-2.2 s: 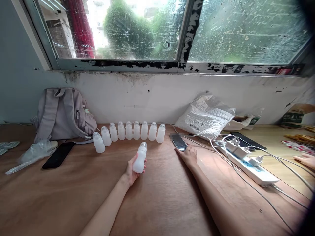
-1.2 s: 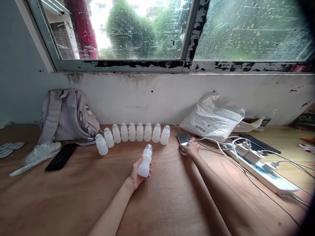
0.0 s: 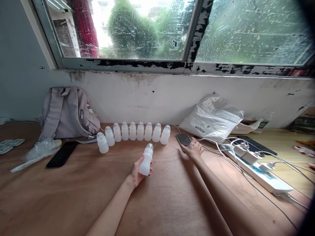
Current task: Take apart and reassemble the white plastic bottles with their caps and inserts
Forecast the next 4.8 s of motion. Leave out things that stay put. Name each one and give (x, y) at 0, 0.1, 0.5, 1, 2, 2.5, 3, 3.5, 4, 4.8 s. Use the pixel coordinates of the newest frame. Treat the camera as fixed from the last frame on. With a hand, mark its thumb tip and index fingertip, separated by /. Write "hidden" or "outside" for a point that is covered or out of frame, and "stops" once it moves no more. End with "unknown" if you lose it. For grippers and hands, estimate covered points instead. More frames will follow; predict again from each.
smartphone with cable: (184, 140) (184, 141) (185, 143) (187, 143) (190, 146) stops
white plastic bottle: (146, 161) (146, 161) (144, 161) (145, 162) (103, 147) (93, 149) (93, 150) stops
white plastic bottle: (165, 136) (165, 136) (165, 136) (165, 136) (165, 136) (165, 136) (165, 136) (165, 136) (165, 136) (150, 168)
clear bottle cap: (167, 128) (167, 128) (167, 128) (167, 128) (167, 128) (167, 128) (167, 128) (167, 128) (167, 128) (162, 163)
left hand: (145, 156)/(151, 159) (145, 156)/(150, 159) (143, 157)/(149, 159) (143, 156)/(149, 159) (112, 151)/(99, 151) (102, 153)/(90, 150) (102, 152)/(82, 150) (139, 167)/(139, 158) (142, 164)/(142, 157) (153, 177)/(152, 162)
right hand: (182, 144)/(192, 138) (180, 146)/(188, 140) (180, 151)/(189, 144) (185, 149)/(195, 144) (163, 160)/(164, 152) (165, 160)/(166, 152) (165, 159)/(166, 152) (165, 160)/(165, 152) (167, 135)/(169, 126) (162, 158)/(162, 162)

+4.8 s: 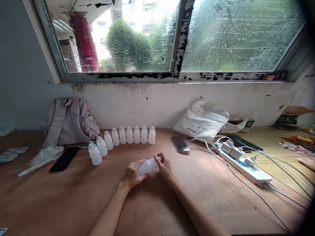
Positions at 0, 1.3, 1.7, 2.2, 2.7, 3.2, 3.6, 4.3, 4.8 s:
white plastic bottle: (146, 167) (145, 168) (146, 169) (143, 174) (133, 157) (141, 158) (148, 166) (140, 163) (142, 168)
clear bottle cap: (156, 161) (156, 163) (157, 163) (166, 157) (159, 154) (158, 152) stops
white screw ring: (153, 163) (153, 164) (153, 165) (153, 165) (132, 146) (146, 151) (155, 159) (147, 153) (151, 158)
clear silicone nipple: hidden hidden hidden (157, 163) (132, 141) (148, 147) (148, 148) (150, 150) (153, 155)
left hand: (148, 175)/(146, 161) (148, 174)/(147, 161) (147, 168)/(148, 164) (142, 164)/(151, 176) (131, 155)/(138, 154) (145, 163)/(141, 156) (153, 173)/(149, 167) (137, 158)/(148, 166) (140, 161)/(149, 170)
right hand: (155, 157)/(156, 161) (158, 155)/(161, 164) (160, 155)/(163, 163) (168, 152)/(165, 157) (160, 152)/(160, 148) (156, 150)/(155, 146) (150, 153)/(151, 156) (155, 149)/(152, 149) (155, 150)/(157, 155)

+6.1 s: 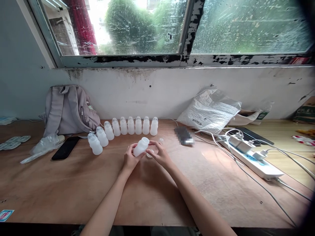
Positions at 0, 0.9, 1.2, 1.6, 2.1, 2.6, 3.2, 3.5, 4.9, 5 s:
white plastic bottle: (141, 147) (163, 130) stops
white screw ring: (149, 154) (150, 153) (150, 153) (147, 153) (143, 153) (142, 151) (119, 143) (120, 144) (117, 143) (117, 143)
clear silicone nipple: hidden (150, 152) (150, 152) (147, 151) (145, 152) (145, 150) (144, 145) (138, 144) stops
left hand: (144, 153)/(138, 145) (146, 156)/(142, 147) (152, 161)/(148, 150) (150, 155)/(147, 151) (145, 157)/(145, 152) (145, 155)/(144, 149) (120, 145)/(118, 141) (120, 145)/(117, 140) (126, 147)/(123, 142) (126, 147)/(123, 142)
right hand: (148, 151)/(148, 143) (161, 134)/(165, 130) (163, 133)/(167, 129) (154, 149)/(156, 146) (147, 154)/(147, 153) (147, 152)/(148, 153) (145, 145)/(145, 144) (139, 143)/(139, 142) (154, 141)/(162, 136) (154, 141)/(161, 136)

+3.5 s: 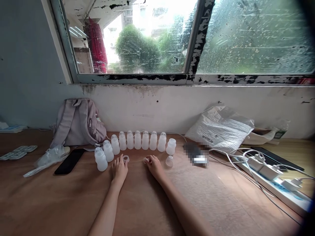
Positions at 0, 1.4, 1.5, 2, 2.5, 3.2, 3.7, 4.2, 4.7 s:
white plastic bottle: (162, 143) (162, 143) (162, 143) (161, 143) (155, 151) (159, 178) (160, 179) (145, 172) (146, 173)
clear bottle cap: (163, 135) (163, 135) (163, 135) (162, 135) (164, 145) (171, 171) (171, 170) (168, 156) (167, 160)
white screw ring: hidden hidden hidden hidden (161, 146) (167, 173) (168, 173) (151, 161) (151, 161)
left hand: (126, 161)/(123, 154) (132, 164)/(129, 157) (132, 164)/(129, 157) (135, 160)/(133, 154) (149, 170)/(143, 157) (165, 187)/(162, 176) (165, 184)/(161, 183) (148, 167)/(153, 168) (151, 169)/(152, 172)
right hand: (147, 160)/(146, 159) (162, 158)/(170, 153) (162, 158)/(170, 152) (163, 140)/(163, 131) (160, 145)/(162, 142) (167, 164)/(170, 171) (170, 165)/(171, 170) (169, 160)/(172, 154) (168, 160)/(170, 153)

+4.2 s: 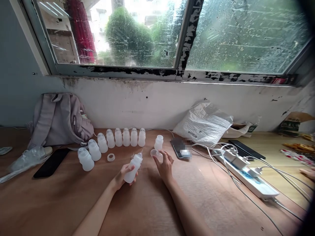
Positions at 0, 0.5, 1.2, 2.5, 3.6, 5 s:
white plastic bottle: (132, 170) (133, 171) (142, 186) (139, 173) (149, 141) (150, 142)
white screw ring: (138, 159) (137, 160) (148, 169) (148, 166) (142, 172) (142, 172)
clear silicone nipple: (140, 154) (139, 155) (150, 163) (151, 164) (142, 172) (143, 170)
left hand: (134, 166)/(140, 166) (137, 168)/(138, 171) (139, 173)/(151, 186) (136, 167)/(144, 170) (134, 167)/(132, 158) (141, 177)/(142, 169)
right hand: (155, 157)/(159, 152) (154, 157)/(156, 151) (147, 168)/(140, 167) (153, 160)/(151, 158) (153, 138)/(152, 137) (141, 170)/(143, 169)

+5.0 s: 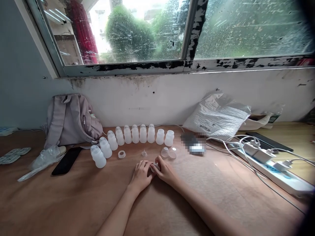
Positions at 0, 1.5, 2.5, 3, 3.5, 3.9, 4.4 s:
white screw ring: (155, 167) (151, 170) (148, 169) (148, 167) (137, 158) (129, 154) (129, 153)
clear silicone nipple: (156, 165) (152, 169) (151, 168) (151, 167) (154, 161) (153, 160) (150, 154)
left hand: (154, 173)/(154, 165) (152, 176)/(154, 168) (151, 174)/(149, 165) (150, 172)/(150, 163) (138, 161)/(136, 154) (130, 156)/(126, 149) (134, 159)/(134, 154)
right hand: (153, 166)/(155, 165) (150, 171)/(156, 171) (152, 170)/(151, 166) (153, 169)/(152, 168) (155, 161)/(155, 159) (153, 160)/(152, 158) (151, 154)/(150, 151)

